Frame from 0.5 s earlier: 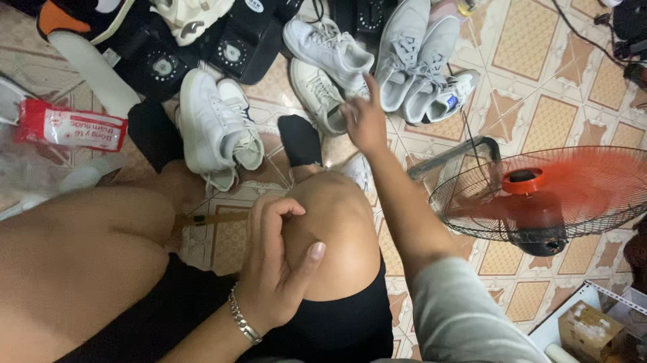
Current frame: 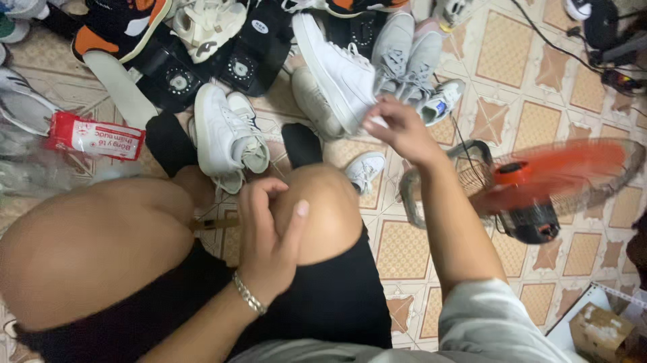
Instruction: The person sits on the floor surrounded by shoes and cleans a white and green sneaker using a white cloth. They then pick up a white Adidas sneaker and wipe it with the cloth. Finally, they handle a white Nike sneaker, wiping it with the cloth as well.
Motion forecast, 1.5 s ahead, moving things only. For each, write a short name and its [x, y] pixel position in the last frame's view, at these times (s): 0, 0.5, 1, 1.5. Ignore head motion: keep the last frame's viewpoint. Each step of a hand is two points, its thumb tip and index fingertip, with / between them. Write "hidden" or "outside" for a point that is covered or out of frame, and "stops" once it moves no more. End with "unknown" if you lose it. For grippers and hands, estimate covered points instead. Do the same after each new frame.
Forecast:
white Nike sneaker: [335, 73] [320, 266] [265, 292] [273, 289]
small white cloth: [378, 121] [414, 331] [316, 296] [298, 316]
left hand: [300, 206]/[285, 192] [294, 294]/[242, 183] [258, 281]/[242, 210] [279, 272]/[259, 206]
right hand: [362, 125]/[364, 127] [400, 342]/[394, 330] [308, 291]/[309, 287] [286, 321]/[278, 315]

